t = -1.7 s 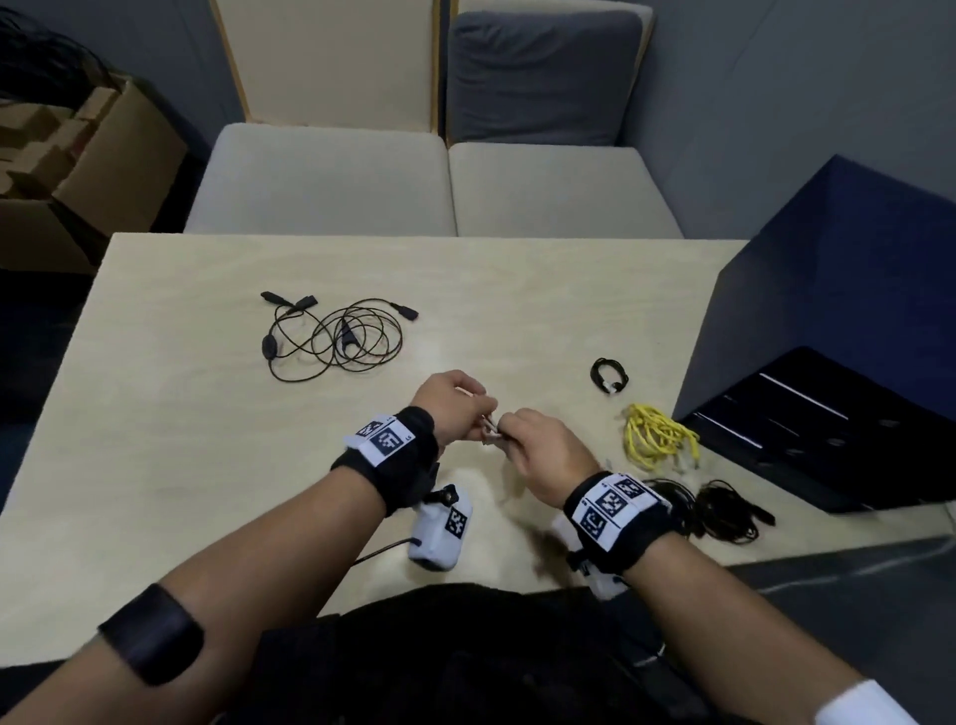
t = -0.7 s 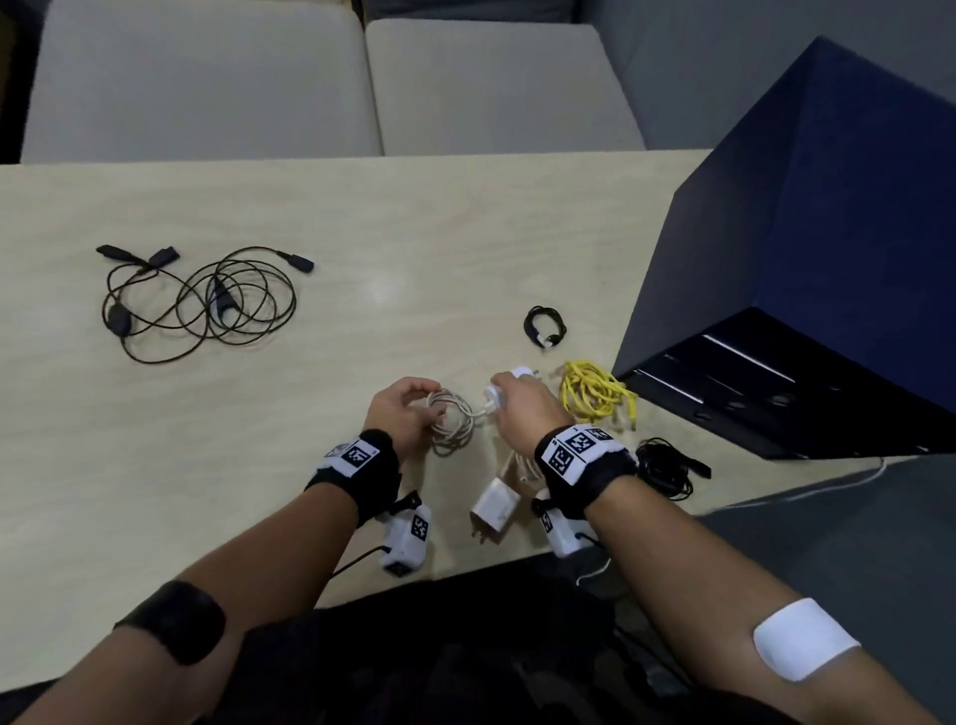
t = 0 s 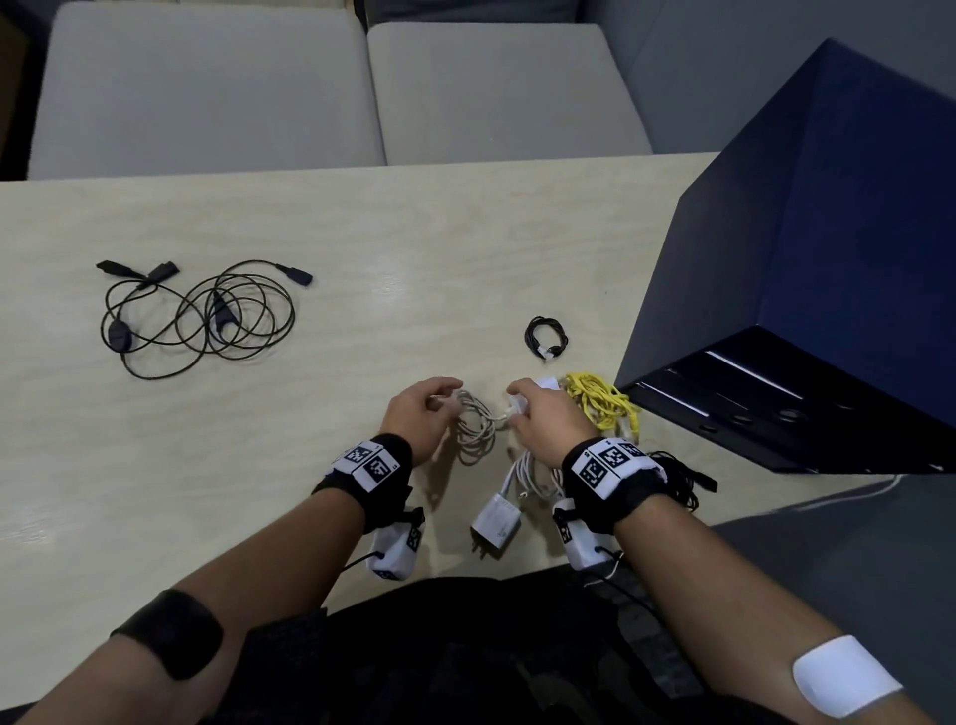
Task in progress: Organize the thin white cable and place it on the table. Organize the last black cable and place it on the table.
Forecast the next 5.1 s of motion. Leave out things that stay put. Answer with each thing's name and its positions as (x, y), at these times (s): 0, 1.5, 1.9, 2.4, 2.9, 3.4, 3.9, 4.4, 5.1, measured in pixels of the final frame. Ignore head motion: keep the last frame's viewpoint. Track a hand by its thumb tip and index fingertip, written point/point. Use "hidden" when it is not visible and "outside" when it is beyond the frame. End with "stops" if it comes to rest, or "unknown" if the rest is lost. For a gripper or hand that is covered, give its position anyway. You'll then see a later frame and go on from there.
black splitter cable with connectors: (209, 315) (209, 315) (199, 308) (107, 310) (231, 339) (335, 394) (367, 390) (319, 306) (294, 346)
left hand: (459, 403)/(463, 386) (130, 348)/(134, 310) (142, 343)/(151, 321) (140, 324)/(116, 269) (264, 334)/(265, 367) (288, 242)/(315, 290) (361, 323)/(338, 209) (292, 282)/(293, 281) (181, 180)/(227, 214)
right hand: (513, 412)/(509, 389) (241, 362)/(245, 335) (220, 340)/(229, 321) (175, 210)/(138, 183) (477, 49)/outside (377, 327)/(377, 280) (330, 204)/(326, 251) outside (317, 317)/(330, 228)

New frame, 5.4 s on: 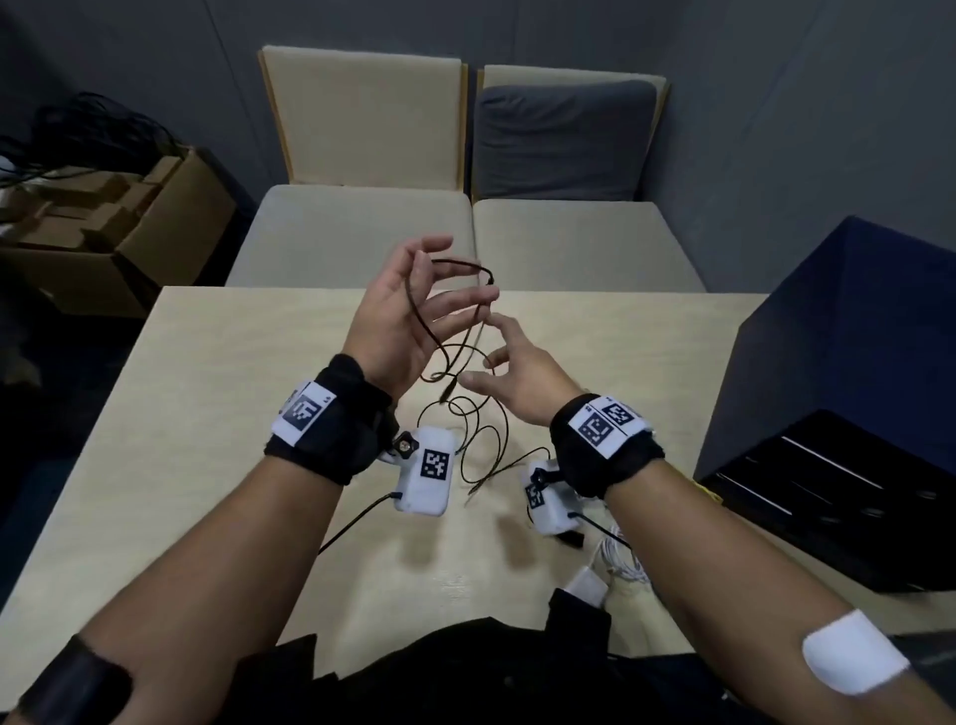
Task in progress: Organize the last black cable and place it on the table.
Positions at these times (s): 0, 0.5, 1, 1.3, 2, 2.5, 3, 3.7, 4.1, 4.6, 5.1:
black splitter cable with connectors: (460, 374) (471, 377) (371, 322) (403, 344) (492, 427) (487, 405) (445, 414) (397, 409) (391, 396) (377, 397) (418, 387)
left hand: (432, 253)/(455, 252) (454, 321)/(483, 395) (320, 280)/(362, 306) (352, 196)/(400, 227) (426, 372)/(430, 338) (467, 324)/(477, 355) (366, 304)/(413, 298) (345, 300)/(358, 266) (305, 275)/(334, 259) (321, 285)/(297, 244) (398, 345)/(435, 359)
right hand: (459, 370)/(482, 318) (575, 224)/(591, 217) (662, 210)/(675, 217) (636, 246)/(642, 233) (569, 297)/(566, 284) (510, 321)/(504, 316) (502, 334)/(498, 353) (409, 389)/(415, 411) (399, 399)/(401, 411) (389, 421)/(382, 430) (428, 312)/(438, 319)

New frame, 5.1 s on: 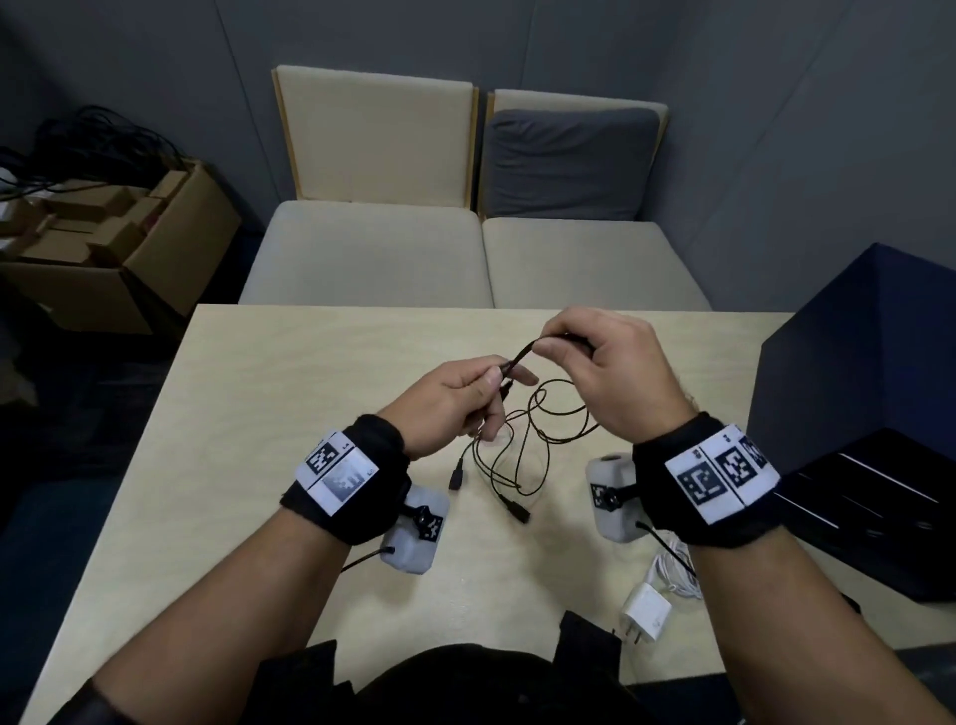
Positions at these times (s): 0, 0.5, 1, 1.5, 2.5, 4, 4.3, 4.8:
black splitter cable with connectors: (520, 411) (515, 406) (496, 406) (462, 412) (502, 410) (480, 393) (496, 378) (504, 398)
left hand: (503, 370)/(534, 383) (504, 380)/(532, 359) (472, 327)/(491, 293) (443, 333)/(438, 298) (485, 386)/(524, 386) (445, 348)/(456, 297) (477, 374)/(500, 343) (496, 366)/(535, 375)
right hand: (534, 337)/(542, 344) (528, 326)/(535, 341) (506, 391)/(498, 403) (467, 427)/(475, 443) (547, 303)/(564, 317) (510, 396)/(501, 397) (554, 319)/(557, 315) (590, 264)/(599, 267)

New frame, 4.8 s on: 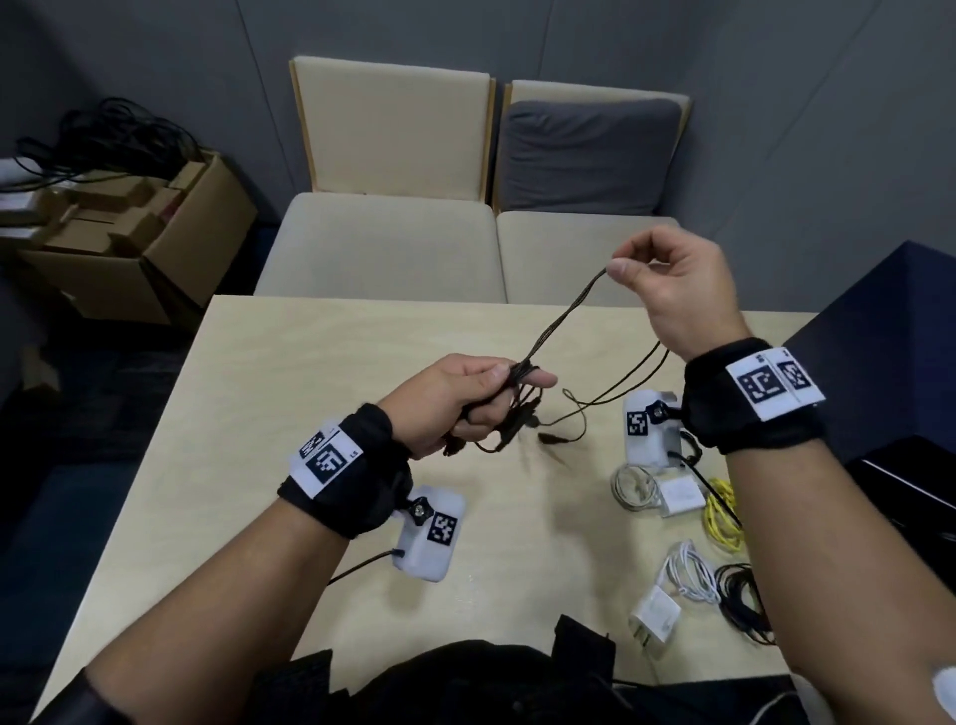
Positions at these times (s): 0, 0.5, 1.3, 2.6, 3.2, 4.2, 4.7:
black splitter cable with connectors: (515, 396) (487, 337) (443, 340) (492, 335) (432, 332) (517, 395) (503, 385)
left hand: (508, 364)/(547, 374) (458, 292)/(482, 269) (425, 298)/(413, 273) (463, 302)/(499, 281) (417, 295)/(405, 266) (511, 371)/(538, 392) (468, 327)/(496, 357)
right hand: (606, 261)/(616, 263) (538, 366)/(535, 388) (475, 443)/(484, 463) (530, 331)/(536, 360) (481, 421)/(486, 439) (551, 318)/(549, 327) (510, 366)/(512, 379)

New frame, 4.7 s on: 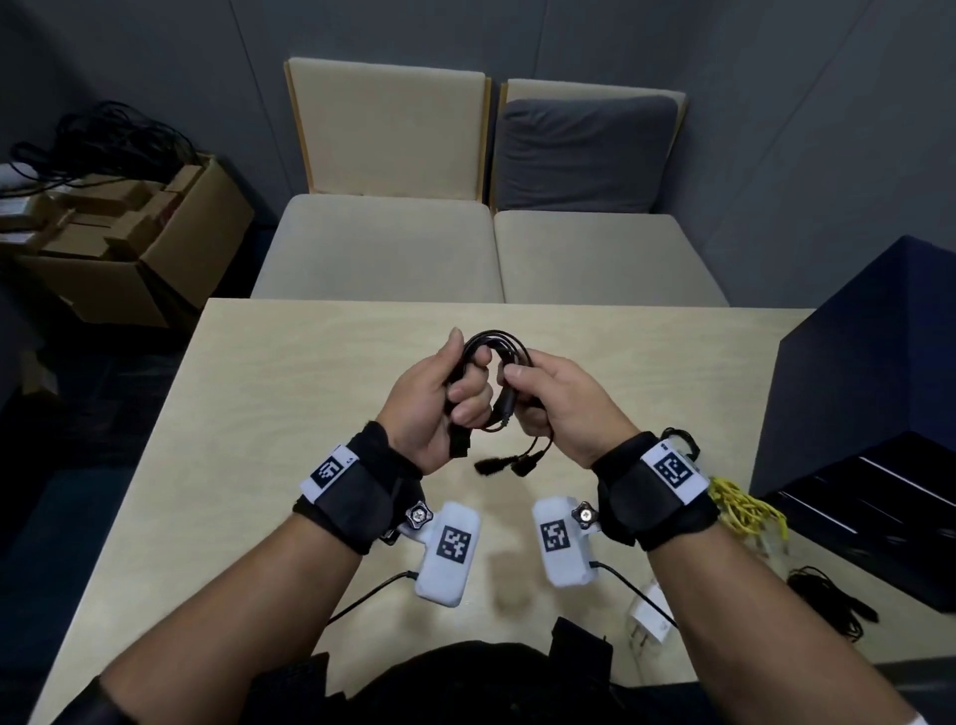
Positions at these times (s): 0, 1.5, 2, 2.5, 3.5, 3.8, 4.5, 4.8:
black splitter cable with connectors: (494, 386) (491, 391) (496, 381) (500, 372) (502, 370) (499, 370) (481, 373) (480, 372)
left hand: (458, 328)/(487, 358) (462, 345)/(483, 360) (465, 339)/(482, 348) (466, 332)/(484, 341) stops
right hand: (501, 367)/(504, 380) (523, 377)/(512, 391) (534, 390)/(529, 400) (525, 364)/(533, 361) (519, 376)/(515, 362) (523, 382)/(515, 369) (494, 382)/(466, 364) (482, 376)/(471, 368)

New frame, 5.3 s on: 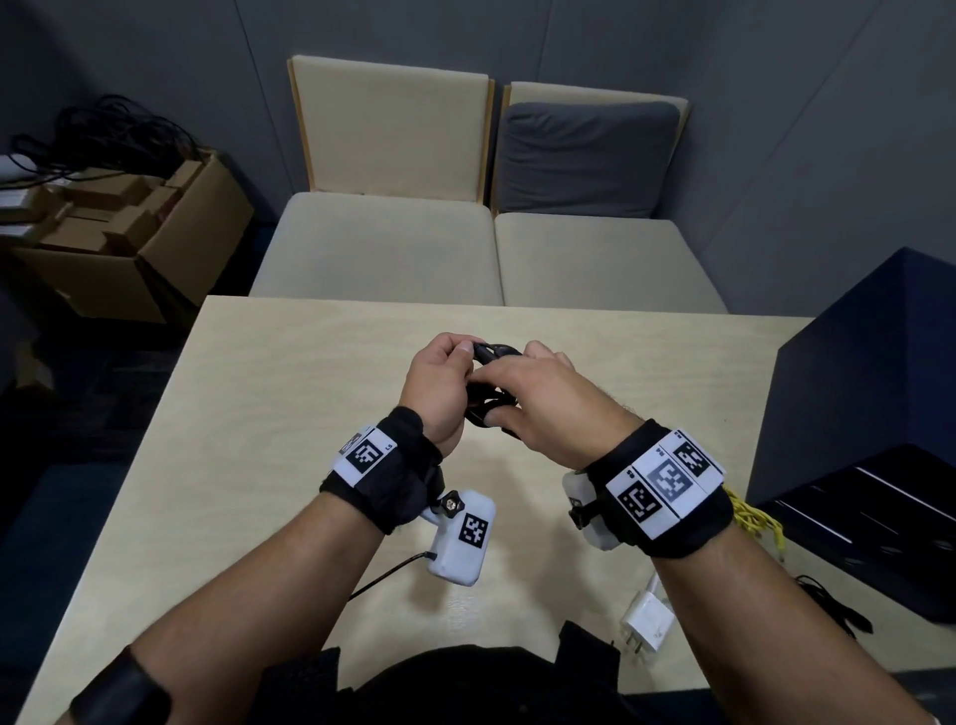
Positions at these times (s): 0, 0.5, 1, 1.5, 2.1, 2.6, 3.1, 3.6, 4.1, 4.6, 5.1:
black splitter cable with connectors: (487, 383) (485, 378) (463, 366) (467, 346) (495, 352) (515, 406) (567, 517) (603, 558) (606, 575) stops
left hand: (465, 345)/(485, 347) (467, 346)/(486, 349) (423, 334)/(441, 335) (430, 316)/(446, 314) (462, 317)/(479, 314) (490, 383)/(497, 380) (539, 499)/(539, 493) (560, 538)/(561, 536) (545, 536)/(534, 524) (685, 506)/(686, 488) (794, 587)/(796, 544)
right hand: (483, 406)/(458, 389) (489, 412)/(467, 389) (503, 387)/(480, 375) (487, 422)/(474, 396) (535, 349)/(529, 329) (539, 390)/(525, 380) (580, 517)/(577, 495) (609, 557)/(605, 534) (621, 569)/(607, 549) (779, 573)/(770, 561) (845, 636)/(851, 586)

